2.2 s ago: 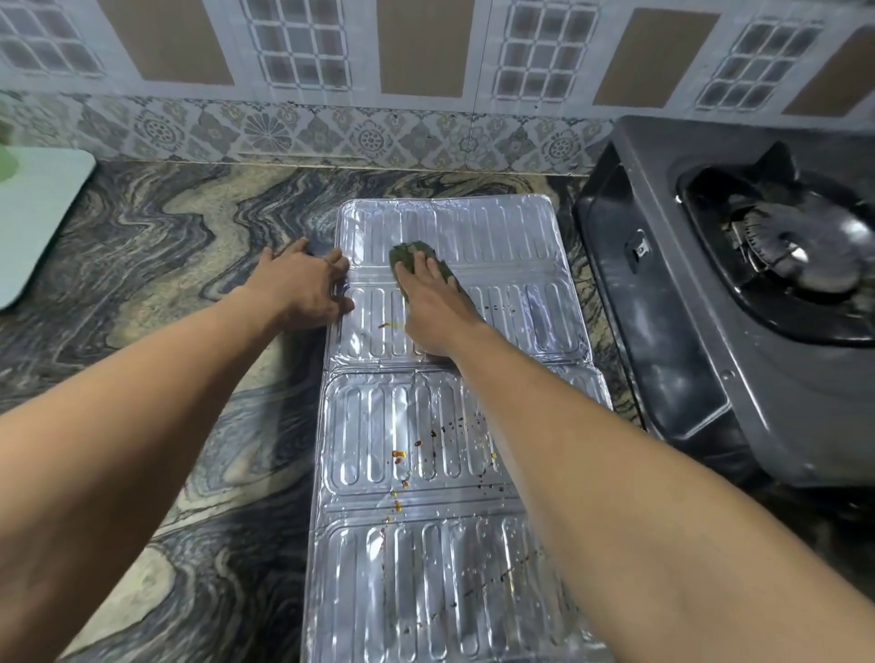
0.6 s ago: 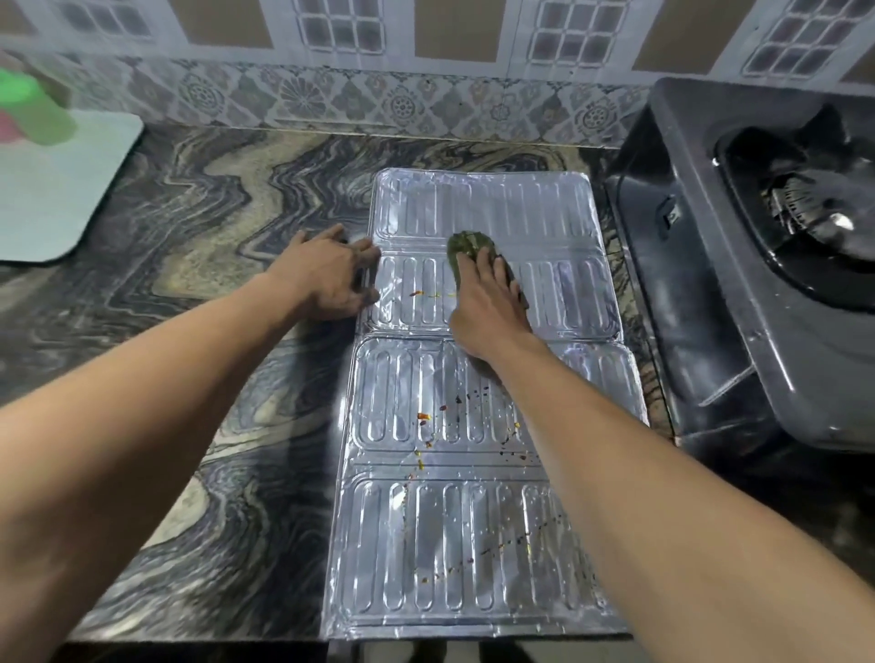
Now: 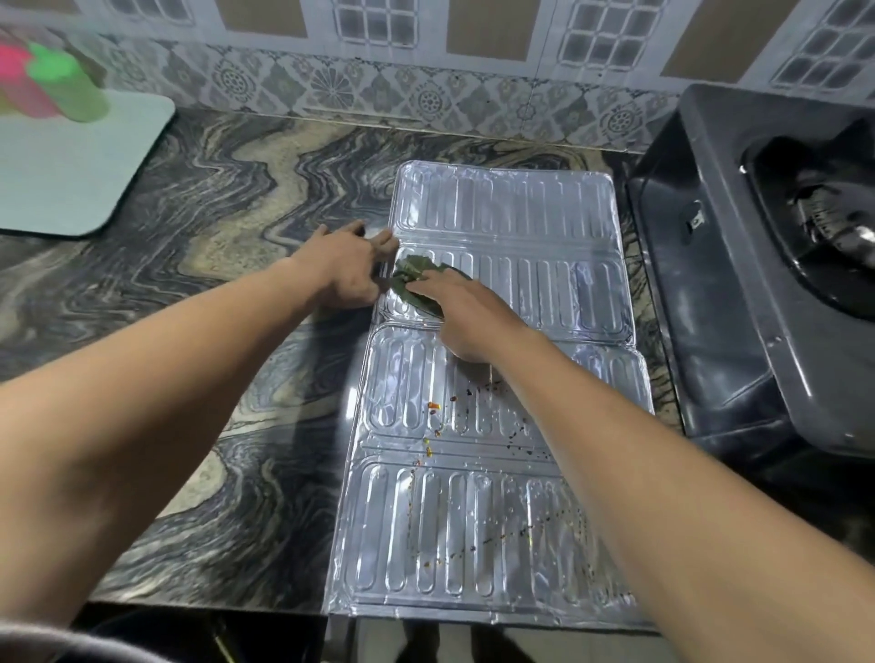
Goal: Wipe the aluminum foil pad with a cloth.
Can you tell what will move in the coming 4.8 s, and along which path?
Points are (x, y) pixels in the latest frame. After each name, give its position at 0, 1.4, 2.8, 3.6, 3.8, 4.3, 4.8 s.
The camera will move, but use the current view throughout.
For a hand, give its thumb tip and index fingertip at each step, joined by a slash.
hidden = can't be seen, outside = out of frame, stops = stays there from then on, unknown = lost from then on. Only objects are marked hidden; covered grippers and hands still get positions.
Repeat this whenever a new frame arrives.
dark green cloth: (421, 280) (568, 264) (517, 308) (452, 352) (484, 351) (488, 351) (584, 355)
left hand: (386, 282)/(400, 234) (413, 330)/(402, 270) (387, 342)/(385, 291) (380, 339)/(401, 283) (381, 339)/(399, 294) (393, 390)/(405, 334) (395, 380)/(416, 328)
right hand: (456, 317)/(408, 275) (563, 311)/(562, 261) (507, 354)/(512, 286) (469, 409)/(443, 344) (497, 411)/(475, 344) (491, 409)/(480, 343) (562, 411)/(585, 341)

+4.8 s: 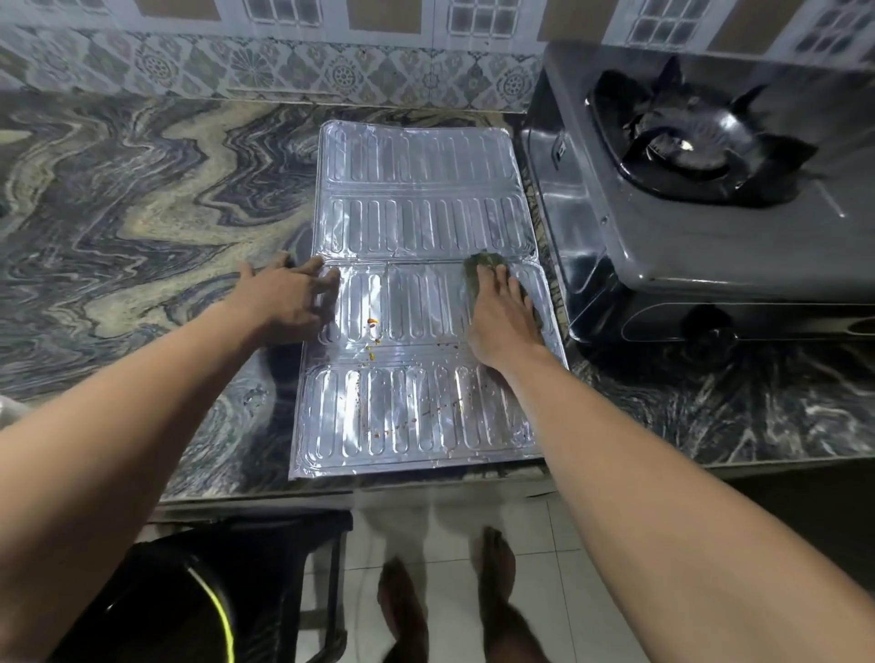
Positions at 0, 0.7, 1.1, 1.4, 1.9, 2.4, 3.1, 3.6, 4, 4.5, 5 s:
dark green cloth: (487, 271) (434, 288) (418, 284) (376, 297) (350, 352) (416, 329) (452, 322) (509, 322) (514, 340) (420, 362) (354, 416)
left hand: (326, 306)/(343, 264) (330, 304)/(340, 272) (323, 304)/(336, 270) (314, 312)/(336, 270) (323, 308)/(336, 270) (326, 301)/(337, 272) (334, 384)/(333, 328) (339, 388)/(334, 343) (329, 387)/(336, 328) (323, 391)/(333, 335) (323, 391)/(333, 334)
right hand: (474, 321)/(487, 259) (435, 338)/(425, 276) (429, 334)/(408, 274) (403, 341)/(360, 289) (365, 382)/(331, 352) (432, 385)/(402, 321) (456, 377)/(438, 313) (488, 364)/(501, 311) (488, 370)/(506, 327) (425, 421)/(406, 347) (395, 469)/(341, 409)

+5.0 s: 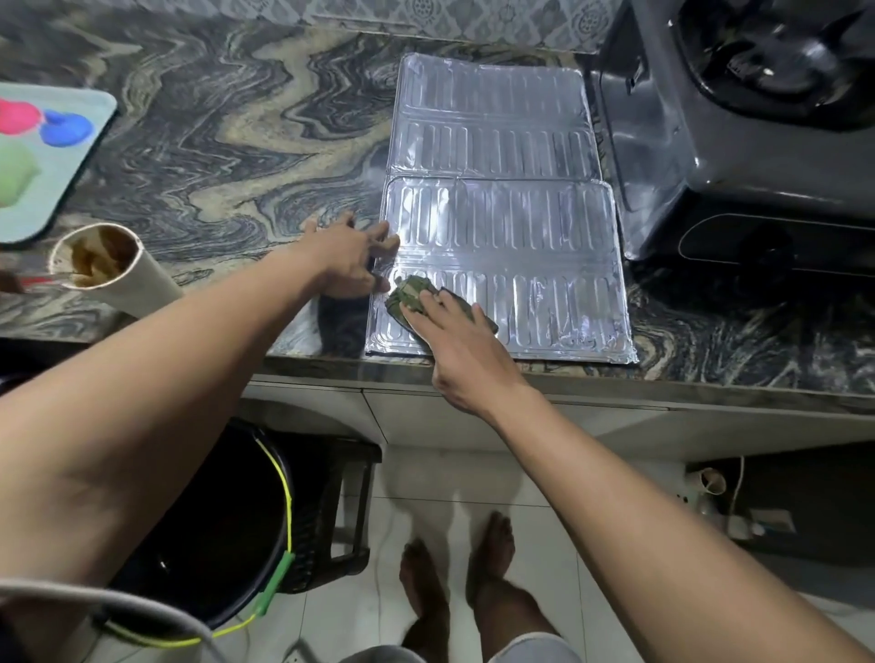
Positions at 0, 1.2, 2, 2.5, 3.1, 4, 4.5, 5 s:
dark green cloth: (420, 301) (576, 288) (462, 315) (426, 328) (546, 328) (592, 326) (615, 326) (653, 287)
left hand: (391, 283)/(401, 237) (398, 318)/(410, 276) (376, 309)/(402, 281) (381, 309)/(400, 291) (404, 321)/(419, 319) (489, 352)/(511, 328) (602, 308)/(578, 276) (650, 238)/(651, 222)
right hand: (451, 352)/(409, 293) (566, 322)/(578, 279) (481, 373)/(451, 305) (456, 369)/(406, 319) (585, 374)/(541, 314) (616, 347)/(599, 314) (630, 336)/(629, 288) (673, 286)/(668, 245)

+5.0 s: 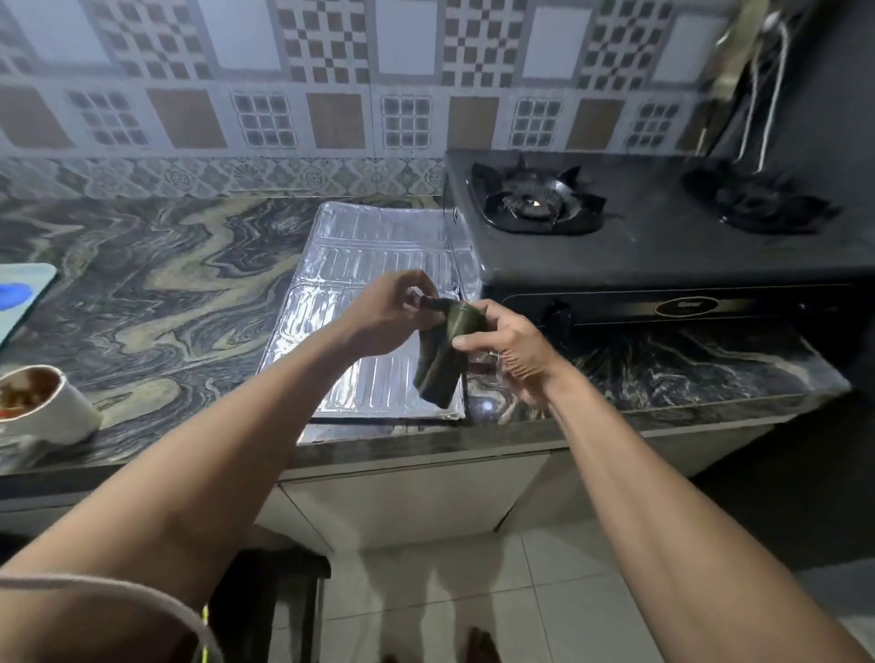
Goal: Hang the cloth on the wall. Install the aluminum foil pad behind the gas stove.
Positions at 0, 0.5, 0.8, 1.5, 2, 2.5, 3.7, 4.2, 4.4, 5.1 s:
dark green cloth: (447, 350) (457, 224) (482, 117) outside outside outside outside outside outside outside
left hand: (437, 319)/(434, 309) (440, 156)/(445, 150) (462, 27)/(465, 20) outside outside outside outside outside (298, 75)/(280, 56) (326, 303)/(279, 288)
right hand: (455, 347)/(451, 322) (483, 206)/(481, 205) (523, 71)/(514, 61) outside outside outside outside outside (344, 17)/outside (330, 263)/(289, 250)

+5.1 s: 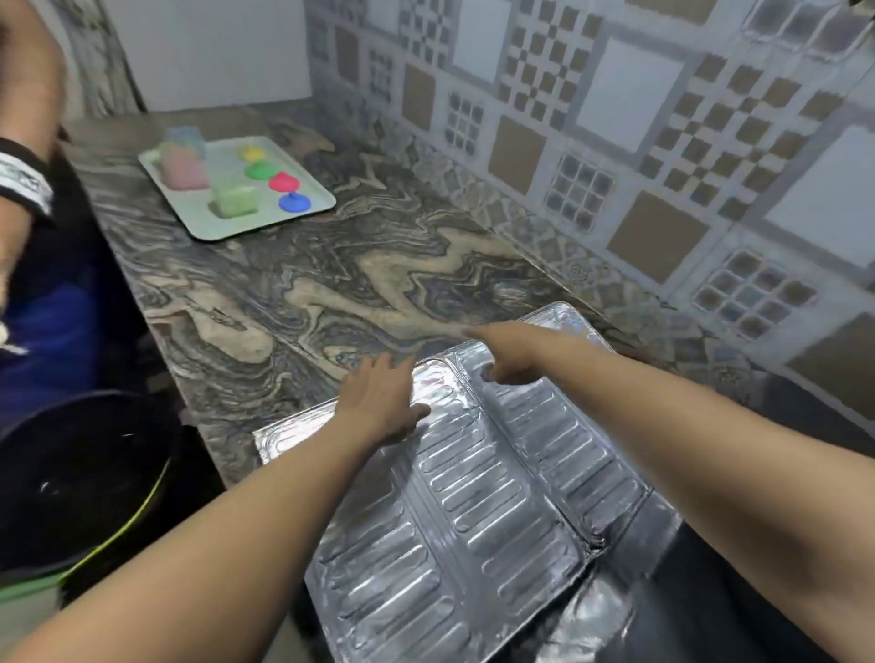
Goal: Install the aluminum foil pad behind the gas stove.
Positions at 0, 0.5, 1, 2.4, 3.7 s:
folding aluminum foil pad: (485, 485) (490, 475) (513, 436) (622, 307) (679, 311)
left hand: (432, 408)/(414, 351) (424, 422)/(401, 380) (422, 346)/(429, 328) (605, 203)/(660, 181) (521, 208)/(469, 95)
right hand: (483, 373)/(462, 325) (479, 397)/(457, 347) (489, 322)/(496, 310) (693, 198)/(675, 190) (703, 173)/(683, 181)

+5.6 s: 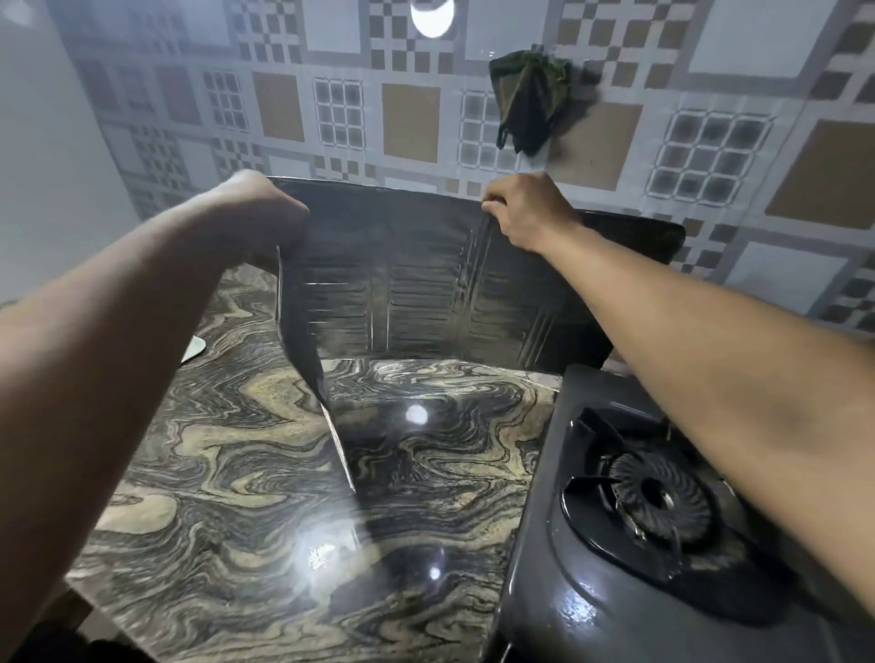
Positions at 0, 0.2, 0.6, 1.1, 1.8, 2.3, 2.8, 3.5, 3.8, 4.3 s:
folding aluminum foil pad: (444, 294) (471, 288) (562, 313) (658, 329) (727, 344) (732, 341) (722, 339) (687, 337) (664, 339) (659, 334)
right hand: (486, 199)/(486, 209) (522, 213)/(522, 221) (635, 251)/(634, 265) (738, 278)/(733, 290) (809, 301)/(801, 299) (827, 298)/(808, 295) (801, 294)/(783, 293) (603, 264)/(580, 237) (572, 273)/(563, 258) (598, 274)/(581, 249)

